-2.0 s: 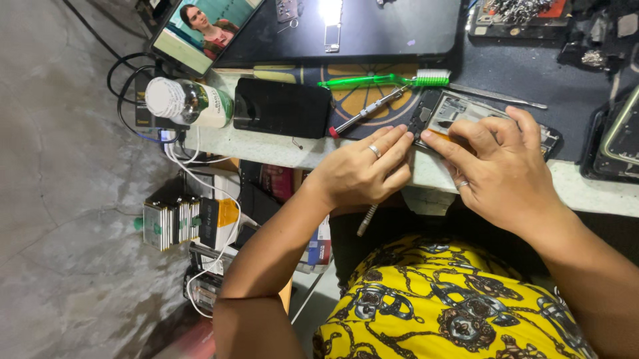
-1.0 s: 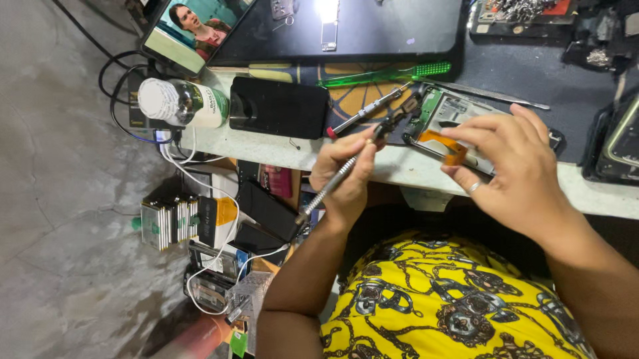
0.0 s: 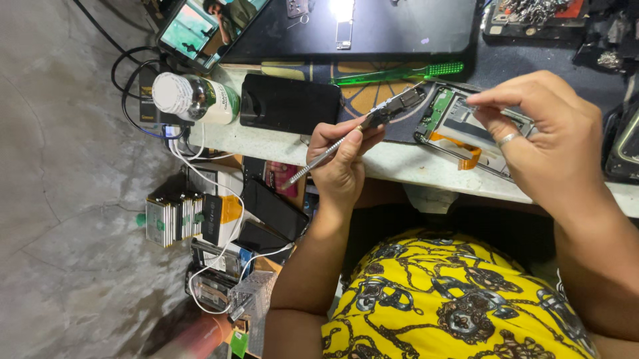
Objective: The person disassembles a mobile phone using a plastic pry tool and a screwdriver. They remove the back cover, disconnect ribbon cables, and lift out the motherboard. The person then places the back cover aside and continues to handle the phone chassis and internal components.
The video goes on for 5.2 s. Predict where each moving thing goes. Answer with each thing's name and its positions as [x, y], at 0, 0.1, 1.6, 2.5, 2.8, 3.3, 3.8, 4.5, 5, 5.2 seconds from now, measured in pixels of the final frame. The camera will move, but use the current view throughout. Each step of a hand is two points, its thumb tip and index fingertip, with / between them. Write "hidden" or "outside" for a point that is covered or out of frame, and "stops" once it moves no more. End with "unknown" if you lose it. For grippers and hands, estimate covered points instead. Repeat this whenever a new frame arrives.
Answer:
phone chassis frame: [477, 132] [477, 132] [477, 132] [484, 118] [485, 113] [487, 113] [489, 114] [475, 121] [468, 114] [467, 111]
silver metal pry knife: [324, 156] [326, 155] [341, 154] [363, 176] [372, 182] [374, 186] [368, 179] [367, 176] [370, 177] [367, 172]
left hand: [354, 132]/[351, 127] [359, 134]/[356, 129] [382, 141]/[377, 133] [403, 158]/[402, 147] [409, 156]/[409, 147] [407, 154]/[411, 147] [406, 154]/[408, 145] [400, 151]/[400, 139] stops
right hand: [479, 112]/[479, 99] [474, 109]/[474, 86] [538, 127]/[563, 89] [452, 159]/[458, 140] [449, 158]/[456, 141] [457, 156]/[461, 144] [465, 158]/[464, 141] [486, 145]/[479, 135] [474, 129]/[472, 125] [468, 125]/[481, 122]

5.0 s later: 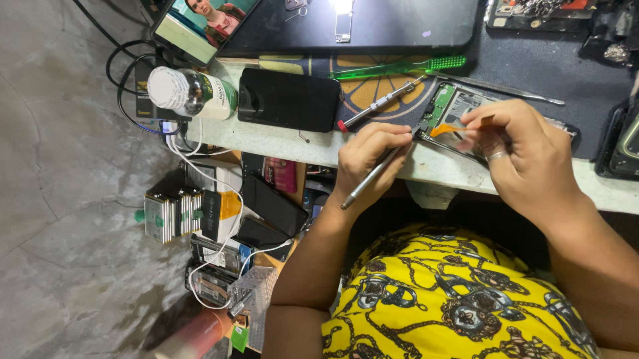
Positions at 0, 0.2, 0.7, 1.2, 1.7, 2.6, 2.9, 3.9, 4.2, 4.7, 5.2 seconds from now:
silver metal pry knife: [372, 176] [369, 170] [377, 192] [383, 195] [382, 193] [385, 208] [385, 210] [372, 136] [388, 112] [389, 194] [389, 209]
left hand: [406, 150]/[405, 137] [402, 147]/[403, 136] [408, 161]/[411, 151] [411, 160]/[416, 151] [410, 161]/[414, 149] [409, 166]/[420, 152] [411, 170]/[420, 158] [411, 140]/[400, 129] [418, 131]/[407, 120] [409, 161]/[412, 151] [410, 162]/[410, 158]
right hand: [479, 126]/[477, 122] [473, 121]/[487, 118] stops

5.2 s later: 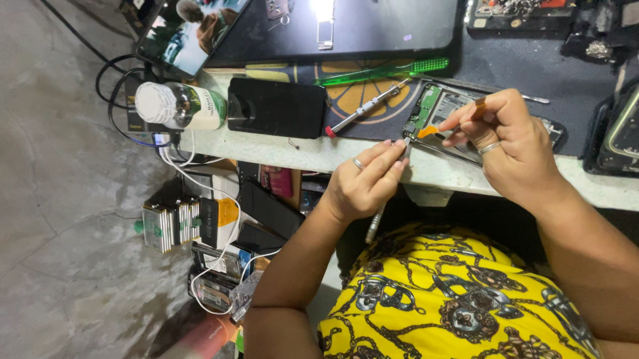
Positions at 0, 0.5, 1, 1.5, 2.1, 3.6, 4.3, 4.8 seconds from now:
phone chassis frame: [456, 108] [474, 136] [476, 134] [474, 129] stops
silver metal pry knife: [380, 211] [387, 216] [368, 183] [428, 90] [436, 94] [428, 76] stops
green circuit board with orange ribbon cable: [425, 113] [431, 117] [427, 118] [512, 62] outside outside outside outside
left hand: [399, 164]/[398, 160] [408, 158]/[397, 167] [388, 151]/[374, 156] [418, 120]/[397, 118] [410, 114]/[399, 113] [481, 6]/outside outside outside
right hand: [468, 122]/[475, 117] [435, 154]/[444, 106] [444, 141]/[445, 126] [542, 65]/[537, 75] outside outside outside outside

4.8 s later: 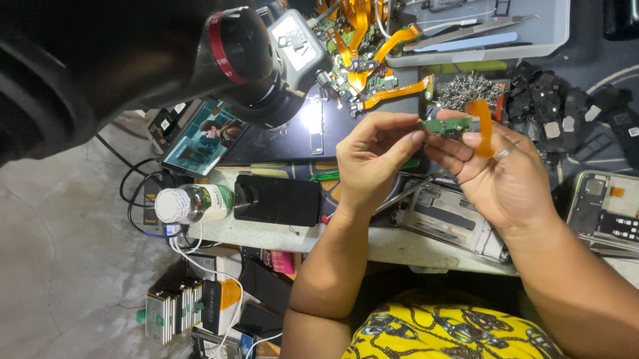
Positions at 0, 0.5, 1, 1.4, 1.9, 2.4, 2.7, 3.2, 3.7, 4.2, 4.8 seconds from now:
green circuit board with orange ribbon cable: [451, 127] [448, 131] [448, 134] [448, 136] [459, 140] [460, 140] [459, 139] [432, 141] [432, 141] [437, 152] [425, 160]
left hand: [417, 139]/[413, 120] [413, 137]/[411, 127] [414, 136]/[412, 123] [414, 135]/[412, 125] [428, 139]/[424, 132] [426, 138]/[424, 137] [425, 137]/[423, 137] [428, 151]/[409, 129] [446, 166]/[411, 116] [443, 159]/[420, 134] [440, 160]/[421, 145]
right hand: [476, 136]/[454, 118] [467, 137]/[453, 122] [473, 130]/[458, 121] [472, 131]/[457, 125] [478, 122]/[468, 116] [477, 127]/[467, 105] [475, 128]/[461, 107] [449, 137]/[449, 127] [461, 147]/[462, 152] [469, 148]/[466, 152] [487, 153]/[481, 157]

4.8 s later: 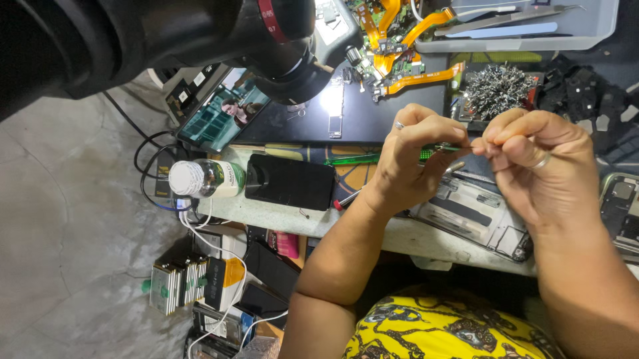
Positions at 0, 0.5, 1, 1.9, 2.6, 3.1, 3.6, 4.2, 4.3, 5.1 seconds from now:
phone chassis frame: [471, 215] [471, 215] [471, 215] [471, 215] [471, 215] [471, 215] [454, 218] [461, 207] [462, 206] [467, 204]
silver metal pry knife: [451, 168] [451, 168] [451, 168] [451, 168] [451, 168] [451, 168] [451, 168] [407, 206] [399, 198] [397, 189]
green circuit board with orange ribbon cable: [449, 149] [445, 145] [444, 142] [431, 128] [404, 99] [372, 76] hidden hidden hidden hidden
left hand: [465, 150]/[449, 132] [461, 144]/[450, 129] [453, 140]/[443, 124] [443, 129]/[438, 111] [424, 111]/[402, 89] [396, 79]/[370, 68] [388, 167]/[389, 162] [373, 197]/[378, 185] [366, 196]/[370, 181] [359, 197]/[360, 185]
right hand: [516, 146]/[508, 149] [533, 157]/[507, 168] [578, 143]/[535, 161] [583, 115]/[540, 148] outside/[594, 106] outside/[622, 174] [476, 205]/[487, 201] [496, 199]/[500, 203] [496, 199]/[501, 204] [485, 246]/[487, 237]

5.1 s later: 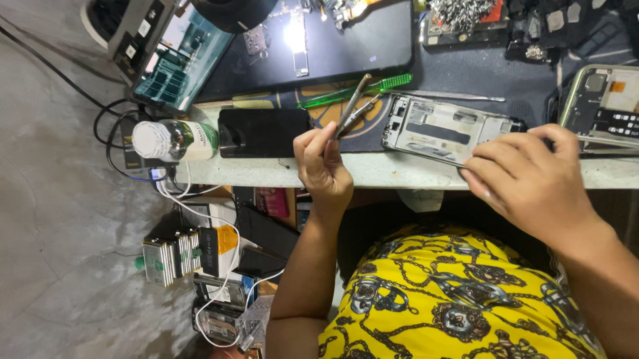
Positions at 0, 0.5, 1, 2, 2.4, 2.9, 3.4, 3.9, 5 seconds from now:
phone chassis frame: [451, 132] [447, 161] [442, 158] [452, 78] [448, 78] [434, 82] [418, 92] [405, 93] [382, 84]
silver metal pry knife: [351, 104] [365, 103] [368, 114] [377, 122] [379, 125] [393, 175] [386, 169] [390, 172] [362, 171]
left hand: [334, 140]/[331, 124] [343, 138]/[341, 123] [348, 137]/[346, 123] [354, 136]/[353, 126] [355, 139]/[354, 128] [399, 134]/[393, 133] [406, 133]/[394, 141] [406, 133]/[394, 139] [385, 130]/[378, 142]
right hand: [472, 172]/[474, 162] [463, 163]/[480, 134] [449, 203]/[457, 164] [478, 111]/[484, 97] [478, 109]/[481, 97] [467, 113]/[471, 100] [443, 123]/[462, 93] [423, 105]/[432, 98] [435, 140]/[417, 110]

